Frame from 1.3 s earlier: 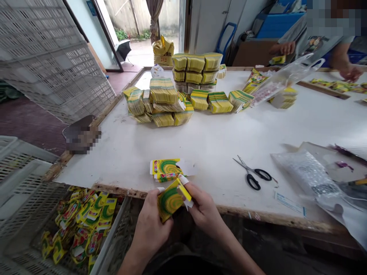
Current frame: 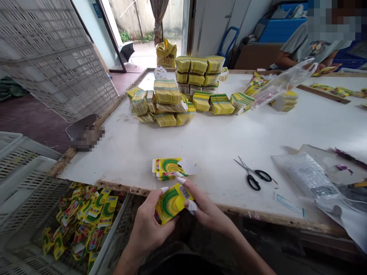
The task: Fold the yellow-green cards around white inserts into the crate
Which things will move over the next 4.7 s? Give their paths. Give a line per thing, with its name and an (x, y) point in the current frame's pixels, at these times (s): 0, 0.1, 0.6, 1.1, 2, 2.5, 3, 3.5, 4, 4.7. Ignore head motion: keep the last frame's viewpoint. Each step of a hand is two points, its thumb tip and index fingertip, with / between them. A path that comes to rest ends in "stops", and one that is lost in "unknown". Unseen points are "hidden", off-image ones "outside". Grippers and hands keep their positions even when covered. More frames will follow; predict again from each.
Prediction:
yellow-green card: (171, 203) (170, 201) (96, 213) hidden hidden hidden hidden hidden hidden hidden
yellow-green card: (169, 166) (169, 166) (168, 166) (138, 206) (169, 211) (172, 204) (171, 201) (177, 208) (177, 205) (171, 201)
left hand: (174, 214)/(167, 191) (172, 212)/(165, 191) (106, 217)/(92, 207) (120, 210)/(143, 188) (180, 236)/(172, 193) (179, 213)/(162, 188) (179, 209)/(160, 186) (175, 214)/(174, 205) (174, 210)/(167, 190) (171, 210)/(167, 190)
right hand: (184, 203)/(177, 179) (178, 200)/(176, 176) (186, 174)/(177, 165) (155, 228)/(158, 202) (176, 220)/(167, 219) (187, 199)/(186, 196) (189, 202)/(176, 200) (176, 210)/(171, 204) (186, 208)/(176, 188) (178, 211)/(173, 198)

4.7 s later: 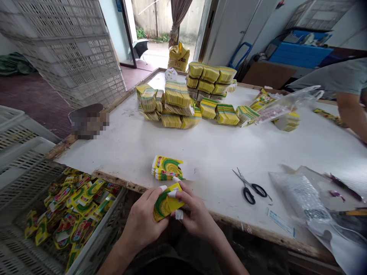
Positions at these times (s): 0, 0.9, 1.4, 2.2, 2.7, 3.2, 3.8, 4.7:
yellow-green card: (168, 202) (85, 204) hidden hidden hidden hidden hidden hidden
yellow-green card: (169, 166) (168, 166) (142, 195) (158, 206) (165, 200) (170, 212) (178, 216) (173, 205)
left hand: (166, 211)/(166, 190) (95, 204)/(83, 195) (136, 200)/(149, 183) (128, 206)/(151, 191) (171, 208)/(156, 188) (175, 217)/(161, 190) (172, 222)/(173, 207) (166, 213)/(164, 189)
right hand: (173, 213)/(170, 198) (184, 178)/(178, 166) (159, 209)/(163, 183) (175, 207)/(176, 213) (180, 208)/(174, 206) (178, 196)/(169, 205) (174, 218)/(170, 209) (181, 209)/(175, 185)

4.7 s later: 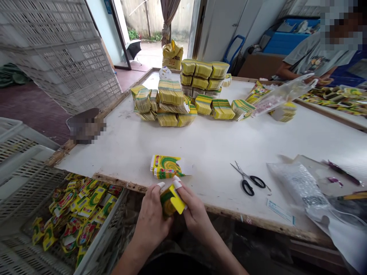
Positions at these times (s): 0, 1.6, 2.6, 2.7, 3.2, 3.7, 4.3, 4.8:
yellow-green card: (171, 201) (87, 207) (95, 222) stops
yellow-green card: (167, 165) (167, 166) (130, 202) (128, 202) (157, 200) (158, 193) (164, 204) (170, 204)
left hand: (167, 210)/(163, 187) (99, 207)/(85, 197) (110, 211)/(137, 186) (109, 207)/(136, 190) (149, 198)/(154, 194) (154, 200)/(159, 196) (172, 223)/(168, 191) (172, 219)/(160, 193)
right hand: (180, 204)/(172, 182) (183, 174)/(177, 162) (145, 230)/(149, 192) (139, 242)/(144, 202) (165, 205)/(164, 201) (171, 196)/(169, 199) (175, 208)/(163, 207) (183, 196)/(182, 197)

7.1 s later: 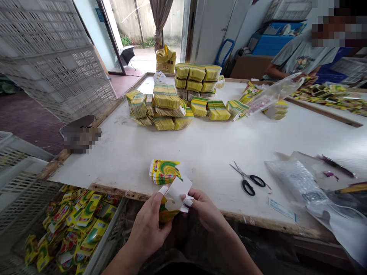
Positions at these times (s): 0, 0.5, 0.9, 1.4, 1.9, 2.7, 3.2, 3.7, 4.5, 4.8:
yellow-green card: (172, 202) (171, 203) (171, 207) (176, 213) (178, 205) (179, 203) (176, 209) (169, 216) (162, 211) (165, 206)
left hand: (168, 213)/(165, 191) (170, 213)/(163, 189) (171, 216)/(161, 194) (171, 221)/(166, 201) (172, 217)/(168, 195) (172, 214)/(169, 194) (177, 221)/(172, 193) (165, 225)/(165, 201) (161, 220)/(163, 198) (162, 216)/(163, 193)
right hand: (181, 197)/(180, 200) (182, 193)/(177, 199) (188, 207)/(181, 206) (178, 216)/(174, 208) (180, 208)/(173, 196) (182, 205)/(174, 196) (182, 216)/(172, 196) (185, 214)/(176, 195) (182, 211)/(171, 207) (183, 208)/(169, 202)

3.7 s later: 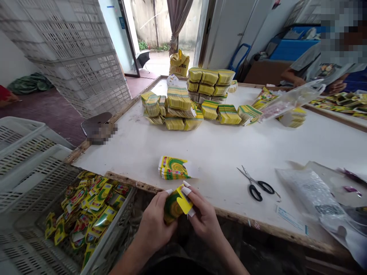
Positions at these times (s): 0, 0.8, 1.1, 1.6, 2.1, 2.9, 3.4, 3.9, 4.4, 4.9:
yellow-green card: (177, 204) (171, 200) (173, 197) (175, 198) (174, 192) (172, 196) (165, 203) (91, 208) (105, 222) (105, 222)
yellow-green card: (175, 167) (175, 167) (175, 167) (175, 167) (175, 167) (175, 167) (175, 167) (173, 166) (173, 168) (148, 199)
left hand: (170, 216)/(172, 193) (167, 210)/(170, 190) (168, 206)/(171, 186) (170, 210)/(171, 188) (169, 198)/(154, 180) (171, 197)/(165, 188) (164, 203)/(157, 194) (113, 199)/(105, 196) (164, 198)/(162, 187) (134, 197)/(156, 190)
right hand: (189, 208)/(183, 188) (187, 204)/(177, 200) (188, 202)/(176, 194) (186, 204)/(176, 196) (189, 199)/(182, 191) (187, 201)/(182, 183) (181, 198)/(176, 181) (189, 177)/(182, 165) (187, 182)/(184, 164) (154, 234)/(159, 203)

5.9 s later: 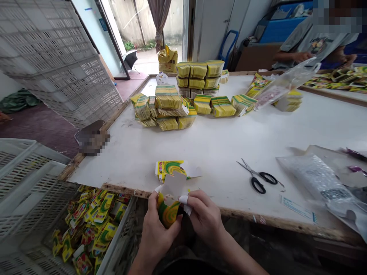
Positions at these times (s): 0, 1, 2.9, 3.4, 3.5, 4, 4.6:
yellow-green card: (171, 204) (176, 210) hidden hidden hidden hidden hidden
yellow-green card: (173, 169) (173, 169) (171, 169) (157, 191) (142, 210) (158, 197) (172, 208)
left hand: (178, 214)/(159, 190) (181, 219)/(168, 199) unknown
right hand: (188, 205)/(178, 203) (188, 207)/(179, 203) (186, 178)/(181, 164) (176, 202)/(171, 178) (167, 224)/(161, 194) (165, 209)/(166, 205) (182, 211)/(171, 210)

